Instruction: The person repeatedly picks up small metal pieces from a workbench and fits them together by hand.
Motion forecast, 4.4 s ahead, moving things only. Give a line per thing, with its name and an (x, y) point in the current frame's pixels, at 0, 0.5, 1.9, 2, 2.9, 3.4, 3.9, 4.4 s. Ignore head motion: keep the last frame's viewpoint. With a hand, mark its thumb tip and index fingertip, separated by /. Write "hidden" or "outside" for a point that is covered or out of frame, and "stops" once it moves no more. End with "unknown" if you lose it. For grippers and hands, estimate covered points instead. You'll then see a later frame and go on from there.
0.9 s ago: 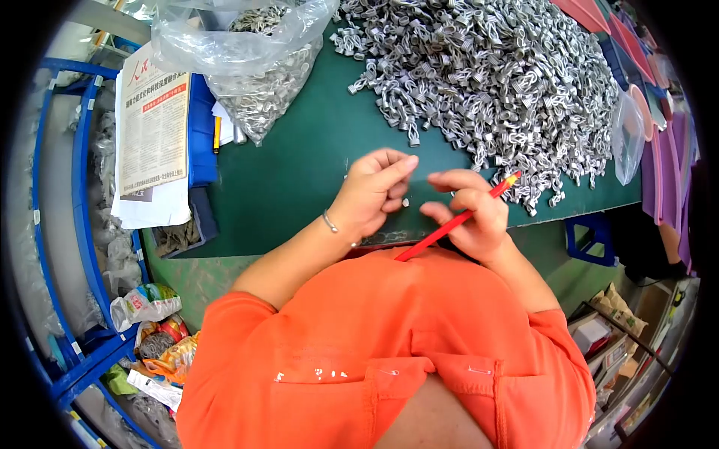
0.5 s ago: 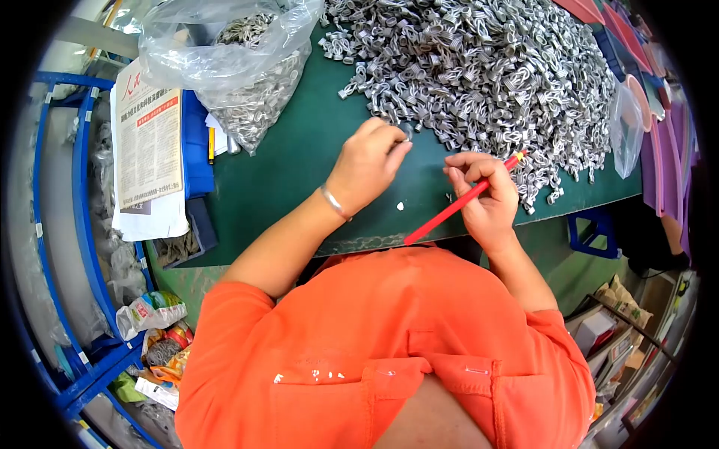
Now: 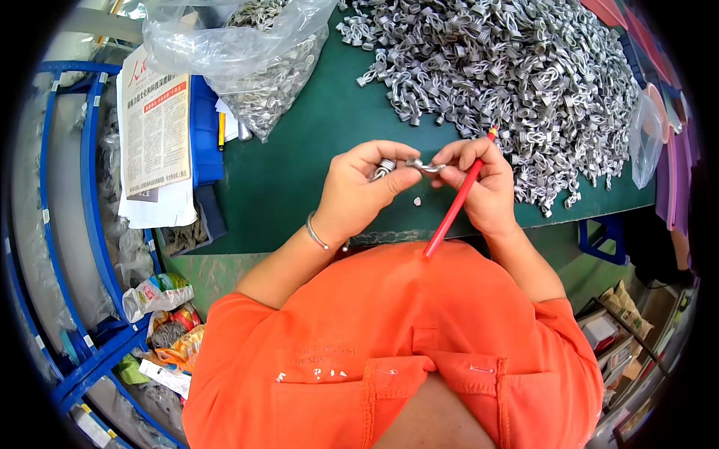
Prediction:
small silver metal clasp: (426, 167) (428, 171) (392, 170) (386, 164) hidden hidden hidden hidden
small silver metal clasp: (383, 169) (396, 173) (428, 163) (430, 160) hidden hidden hidden hidden
small silver metal clasp: hidden hidden hidden hidden (398, 122) (425, 164) (433, 174) (432, 172)
small silver metal clasp: hidden hidden hidden hidden hidden (387, 159) (395, 176) (397, 197)
left hand: (411, 168)/(414, 159) (412, 169)/(421, 158) (422, 172)/(425, 154) (423, 176)/(423, 153) (401, 126)/(393, 117) (417, 170)/(415, 146) (431, 186)/(429, 165) (419, 165)/(430, 156)
right hand: (447, 170)/(464, 165) (435, 185)/(474, 174) (445, 164)/(465, 155) (445, 169)/(473, 157) (456, 164)/(469, 170) (447, 162)/(457, 157) (441, 182)/(456, 169) (440, 188)/(474, 168)

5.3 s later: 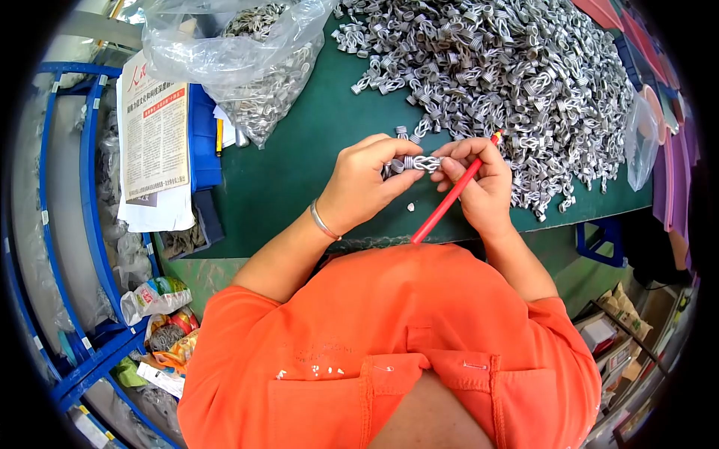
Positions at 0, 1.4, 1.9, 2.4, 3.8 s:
red pencil: (455, 191) (472, 199) (465, 198) (454, 200) (422, 162)
small silver metal clasp: (402, 135) (404, 142) (428, 167) (429, 178) hidden
left hand: (414, 174)/(416, 153) (402, 138)/(398, 119) (408, 167)/(402, 156) (422, 189)/(420, 163) (336, 188)/(347, 187)
right hand: (448, 160)/(454, 154) (461, 162)/(475, 158) (453, 156)/(450, 154) (433, 189)/(457, 181) (420, 147)/(415, 141)

